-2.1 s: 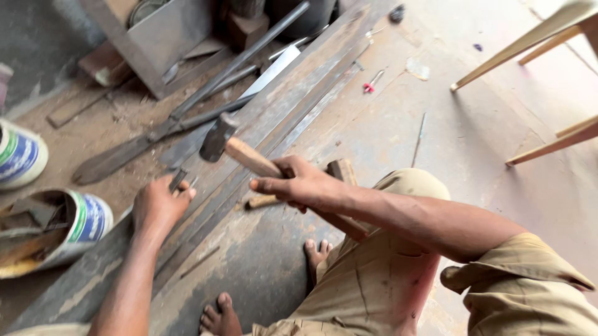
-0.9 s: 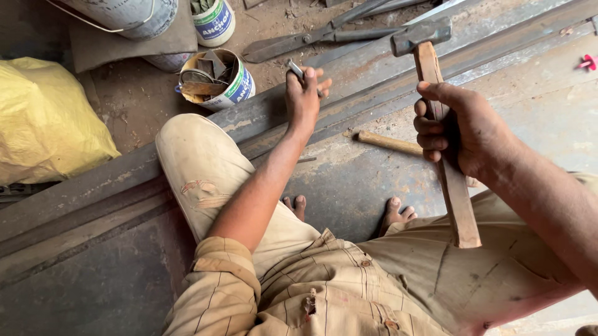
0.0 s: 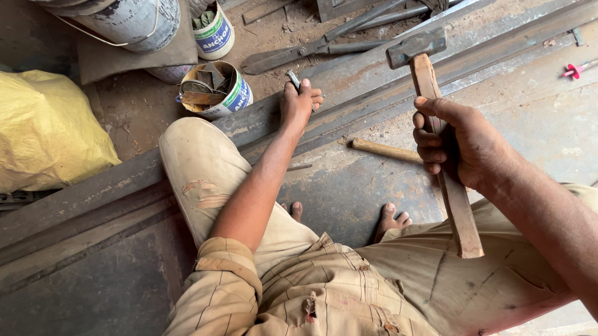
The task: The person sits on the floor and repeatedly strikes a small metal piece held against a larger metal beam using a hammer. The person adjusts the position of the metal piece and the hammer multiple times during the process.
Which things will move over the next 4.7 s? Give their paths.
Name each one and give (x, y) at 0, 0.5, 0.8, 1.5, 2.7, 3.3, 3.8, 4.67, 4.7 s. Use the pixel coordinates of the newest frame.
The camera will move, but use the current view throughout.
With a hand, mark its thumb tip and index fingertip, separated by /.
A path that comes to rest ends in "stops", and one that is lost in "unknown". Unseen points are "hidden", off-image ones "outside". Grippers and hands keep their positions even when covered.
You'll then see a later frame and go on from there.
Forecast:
steel-headed hammer with wooden handle: (441, 135) (444, 128) (440, 116) (436, 100) (416, 80) (399, 89) (421, 78) (399, 103) (402, 101)
short steel chisel: (294, 81) (290, 82) (297, 79) (336, 94) (329, 90) (315, 79) stops
left hand: (306, 77)/(308, 85) (303, 74)/(308, 76) (309, 77)/(316, 78) (337, 95)/(339, 92) (334, 92)/(337, 90) (325, 84)/(331, 82) (329, 89)/(332, 88) (329, 85)/(335, 87) (327, 84)/(333, 86)
right hand: (423, 103)/(425, 125) (428, 103)/(435, 125) (423, 101)/(433, 117) (424, 83)/(414, 97) (404, 91)/(406, 105) (385, 100)/(395, 117) (409, 86)/(412, 107) (389, 109)/(397, 129) (391, 106)/(398, 127)

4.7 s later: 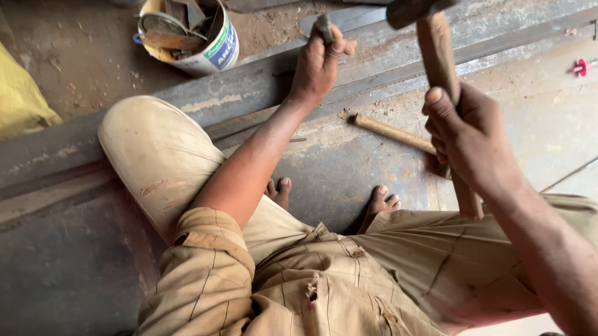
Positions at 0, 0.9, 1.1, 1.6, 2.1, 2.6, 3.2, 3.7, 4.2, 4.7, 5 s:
steel-headed hammer with wooden handle: (444, 89) (413, 85) (439, 81) (465, 76) (541, 110) (428, 96) (443, 101) (439, 100) (447, 107) (460, 101) (514, 70)
short steel chisel: (325, 30) (346, 46) (331, 34) (333, 33) (344, 46) (321, 18) (319, 44) (319, 40) (315, 42) (321, 40) (346, 40)
thin metal rod: (297, 72) (297, 72) (297, 72) (297, 72) (297, 72) (297, 72) (325, 62) (316, 67) (313, 66) (294, 67) (294, 67)
left hand: (338, 41)/(341, 43) (349, 56)/(345, 56) (340, 43)/(341, 50) (344, 47)/(344, 49) (348, 60)/(348, 56) (331, 26)/(335, 35) (321, 59)/(309, 59) (312, 19)/(322, 27) (324, 48)/(329, 50) (336, 55)/(332, 45) (349, 55)/(344, 45)
right hand: (432, 95)/(429, 119) (420, 102)/(422, 108) (429, 95)/(423, 106) (454, 92)/(445, 107) (445, 94)/(436, 108) (422, 106)/(416, 115) (429, 96)/(424, 122) (428, 94)/(423, 121) (430, 97)/(429, 125) (443, 94)/(438, 119) (486, 82)/(470, 97)

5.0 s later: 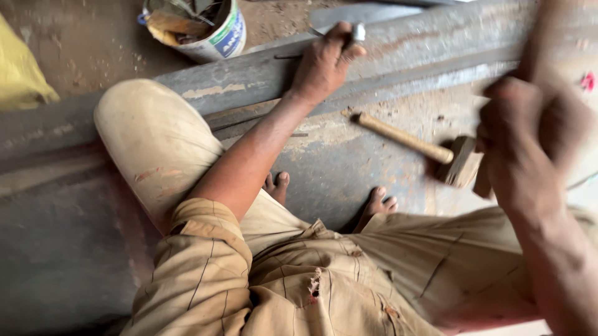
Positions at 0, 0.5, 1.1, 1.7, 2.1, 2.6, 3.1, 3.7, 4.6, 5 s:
steel-headed hammer with wooden handle: (528, 75) (440, 82) (486, 86) (510, 80) (416, 83) (466, 93) (517, 80) (557, 111) (465, 81) (577, 91)
short steel chisel: (356, 35) (350, 24) (335, 32) (348, 40) (353, 43) (335, 25) (341, 32) (352, 39) (341, 33) (351, 42)
left hand: (358, 51)/(353, 41) (353, 38)/(350, 39) (347, 44)/(345, 42) (354, 55)/(353, 51) (355, 51)/(351, 50) (351, 39)/(346, 38) (357, 51)/(349, 44) (358, 55)/(352, 51) (357, 53)/(350, 50) (354, 59)/(352, 55)
right hand: (499, 85)/(479, 100) (427, 101)/(426, 112) (467, 91)/(454, 108) (495, 79)/(472, 105) (422, 113)/(429, 122) (458, 97)/(442, 121) (505, 92)/(478, 109) (506, 85)/(485, 86) (458, 90)/(442, 111) (512, 88)/(489, 100)

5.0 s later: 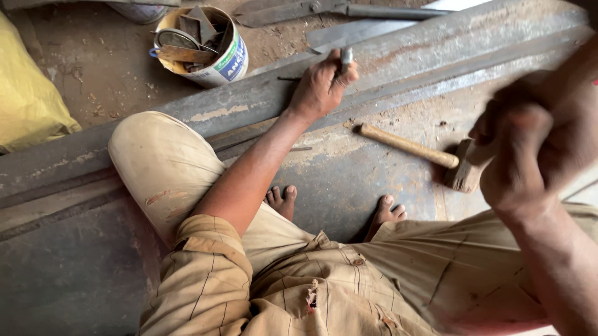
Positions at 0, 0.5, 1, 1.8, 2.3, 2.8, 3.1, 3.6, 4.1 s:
steel-headed hammer with wooden handle: (551, 93) (400, 94) (421, 118) (414, 143) (398, 165) (392, 153) (347, 132) (362, 159) (364, 118)
short steel chisel: (345, 60) (338, 60) (319, 58) (334, 114) (342, 141) hidden hidden hidden hidden
thin metal rod: (300, 79) (300, 79) (330, 78) hidden hidden hidden hidden hidden hidden
left hand: (348, 75)/(348, 71) (353, 68)/(347, 63) (327, 69)/(314, 65) (325, 78)/(319, 76) (347, 148)/(331, 152) (347, 122)/(329, 126) (359, 113)/(368, 130) (381, 150)/(378, 152) (381, 124)/(382, 101)
right hand: (489, 95)/(472, 106) (396, 115)/(401, 127) (417, 116)/(411, 128) (396, 113)/(394, 131) (383, 150)/(381, 154) (380, 135)/(378, 140) (367, 121)/(360, 144) (353, 163)/(353, 155) (377, 142)/(375, 134)

